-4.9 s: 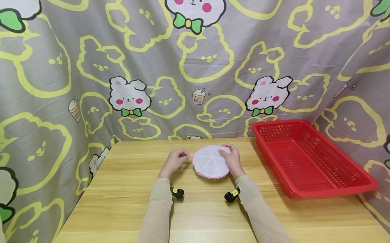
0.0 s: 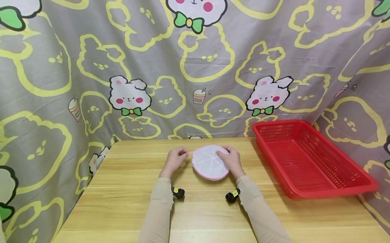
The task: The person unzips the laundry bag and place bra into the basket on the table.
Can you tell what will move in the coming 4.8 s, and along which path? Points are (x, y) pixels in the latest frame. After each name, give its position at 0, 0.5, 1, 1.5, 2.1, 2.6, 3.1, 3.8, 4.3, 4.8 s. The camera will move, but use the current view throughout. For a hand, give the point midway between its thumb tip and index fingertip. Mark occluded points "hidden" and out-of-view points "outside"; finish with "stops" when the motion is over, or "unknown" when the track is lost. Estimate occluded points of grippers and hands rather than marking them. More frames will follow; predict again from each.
right hand: (219, 150) (219, 151) (220, 151) (220, 150) (220, 150) (221, 151) (221, 150) (222, 149) (226, 147) (230, 146)

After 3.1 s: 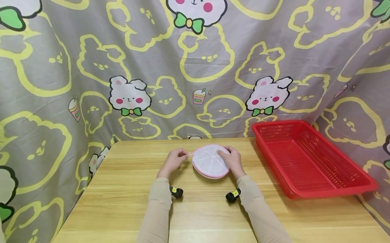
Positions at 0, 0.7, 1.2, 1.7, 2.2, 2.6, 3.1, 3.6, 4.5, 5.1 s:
left hand: (188, 157) (189, 158) (187, 155) (187, 148) (197, 148) (208, 157) (214, 175) (214, 178) (210, 175) (209, 174)
right hand: (221, 150) (222, 149) (226, 147) (230, 146) (231, 147) (232, 149) (230, 154) (228, 156) (227, 159) (227, 159)

